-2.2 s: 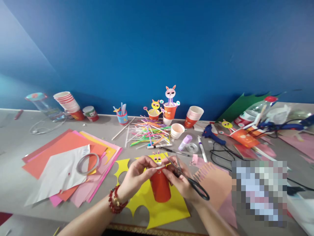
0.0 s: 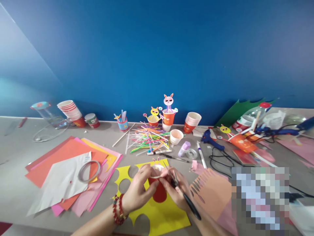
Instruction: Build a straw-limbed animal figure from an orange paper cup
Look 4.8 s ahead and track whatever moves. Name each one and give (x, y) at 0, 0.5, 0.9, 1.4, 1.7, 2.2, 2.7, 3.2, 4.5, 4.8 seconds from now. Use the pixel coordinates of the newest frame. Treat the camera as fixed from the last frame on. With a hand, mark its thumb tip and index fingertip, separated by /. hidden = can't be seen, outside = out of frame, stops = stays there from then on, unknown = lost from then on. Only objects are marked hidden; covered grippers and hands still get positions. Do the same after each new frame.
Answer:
orange paper cup: (158, 185) (158, 182) (161, 180) (146, 152) (150, 156) (151, 157) (147, 158) (145, 149) (157, 156) (155, 157)
black-handled scissors: (182, 192) (181, 191) (185, 185) (187, 190) (178, 218) (169, 203) (159, 196) (153, 193) (171, 173) (174, 178)
left hand: (156, 180)/(156, 183) (156, 183)/(158, 182) (155, 175)/(153, 181) (137, 155)/(137, 157) (143, 158)/(142, 161) (142, 155)/(145, 154) (143, 152)/(144, 154) (138, 146)/(140, 148) (154, 165)/(152, 170) (153, 166)/(152, 170)
right hand: (162, 178)/(162, 180) (164, 178)/(163, 180) (170, 167)/(165, 164) (174, 174)/(169, 174) (163, 209)/(160, 221) (154, 193)/(154, 192) (150, 195)/(153, 191) (157, 203)/(154, 205) (177, 180)/(182, 179) (172, 181)/(180, 183)

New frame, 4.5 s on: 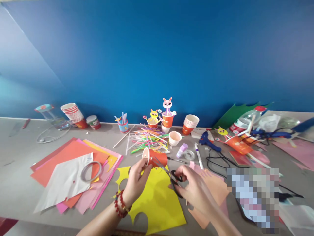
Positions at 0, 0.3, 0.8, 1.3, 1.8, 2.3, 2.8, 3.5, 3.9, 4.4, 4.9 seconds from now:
orange paper cup: (156, 158) (154, 158) (157, 162) (159, 165) (159, 165) (160, 165) (160, 167) (160, 167) (158, 169) (154, 174) (152, 173)
black-handled scissors: (169, 174) (172, 178) (171, 174) (170, 175) (171, 175) (171, 175) (172, 176) (180, 177) (186, 182) (182, 178) (181, 176)
left hand: (153, 166)/(151, 171) (152, 167)/(151, 171) (153, 169)/(151, 173) (153, 169)/(155, 173) (153, 169)/(154, 174) (153, 169)/(154, 174) (153, 169)/(154, 176) (153, 169)/(155, 172) (152, 167)/(152, 173) (152, 177)/(151, 185) (153, 183)/(153, 187)
right hand: (175, 181)/(179, 179) (170, 182)/(178, 183) (172, 182)/(177, 180) (174, 178)/(179, 180) (176, 179)/(180, 181) (171, 181)/(180, 182) (172, 178)/(181, 181) (176, 178)/(185, 180) (189, 184)/(196, 191) (186, 182)/(187, 179) (186, 178)/(189, 178)

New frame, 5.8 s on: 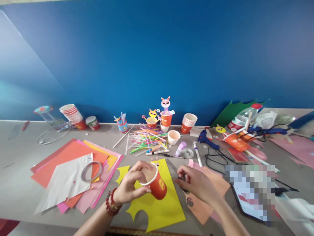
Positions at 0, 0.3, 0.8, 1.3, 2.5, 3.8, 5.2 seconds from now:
orange paper cup: (155, 182) (155, 180) (159, 177) (160, 176) (158, 176) (162, 178) (158, 198)
left hand: (150, 190)/(145, 187) (152, 188)/(150, 181) (155, 184)/(154, 162) (160, 189)/(152, 163) (148, 169)/(151, 168) (170, 195)/(168, 164) (162, 195)/(161, 194)
right hand: (176, 180)/(180, 178) (158, 199)/(159, 175) (163, 191)/(156, 174) (160, 192)/(155, 175) (168, 188)/(162, 166) (165, 180)/(165, 186) (160, 190)/(162, 197)

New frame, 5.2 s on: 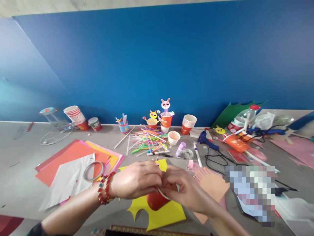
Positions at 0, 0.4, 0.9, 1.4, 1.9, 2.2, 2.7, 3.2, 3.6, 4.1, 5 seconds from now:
orange paper cup: (158, 195) (162, 190) (167, 182) (162, 174) (161, 168) (160, 165) (160, 161) (159, 162) (161, 163) (157, 177) (157, 178)
left hand: (161, 191)/(161, 190) (161, 190)/(160, 194) (159, 192)/(162, 193) (153, 190)/(165, 188) (155, 191)/(162, 191) (153, 190)/(158, 189) (149, 188)/(156, 185) (151, 189)/(156, 186) (152, 176)/(157, 164) (157, 177)/(165, 159) (158, 178)/(158, 181)
right hand: (160, 187)/(162, 194) (163, 189)/(163, 196) (165, 186)/(164, 189) (164, 183)/(161, 189) (161, 182)/(160, 189) (160, 179)/(156, 185) (158, 174)/(155, 179) (160, 175)/(160, 182) (161, 173)/(162, 181) (165, 174)/(167, 182) (163, 179)/(163, 188)

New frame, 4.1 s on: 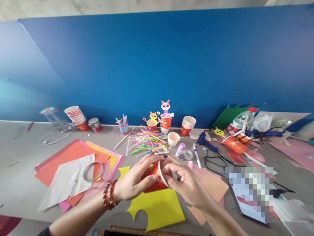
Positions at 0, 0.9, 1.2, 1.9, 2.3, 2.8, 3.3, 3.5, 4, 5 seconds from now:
orange paper cup: (156, 177) (157, 178) (158, 167) (157, 157) (151, 158) (156, 173) (155, 178) (154, 177) (151, 171) hidden
left hand: (157, 177)/(164, 159) (158, 178)/(158, 180) (155, 175)/(156, 181) (153, 170)/(158, 172) (149, 167)/(151, 169) (152, 167)/(151, 168) (154, 176)/(152, 176) (151, 176)/(149, 179) (152, 181)/(147, 159) unknown
right hand: (165, 174)/(167, 182) (163, 180)/(163, 188) (163, 178)/(164, 183) (164, 166)/(166, 175) (169, 171)/(168, 177) (167, 174)/(166, 180) (162, 174)/(163, 179) (161, 176)/(162, 182) (160, 179)/(158, 184) (167, 186)/(167, 192)

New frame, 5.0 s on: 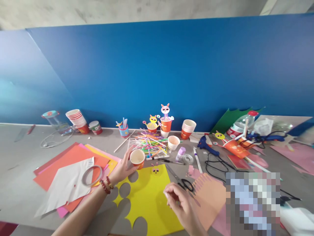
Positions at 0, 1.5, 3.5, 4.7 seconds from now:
pale pink straw: hidden hidden (151, 146) (147, 131)
right hand: (167, 192)/(167, 198) (162, 177)/(160, 182) (168, 175)/(165, 179) (166, 175)/(165, 180)

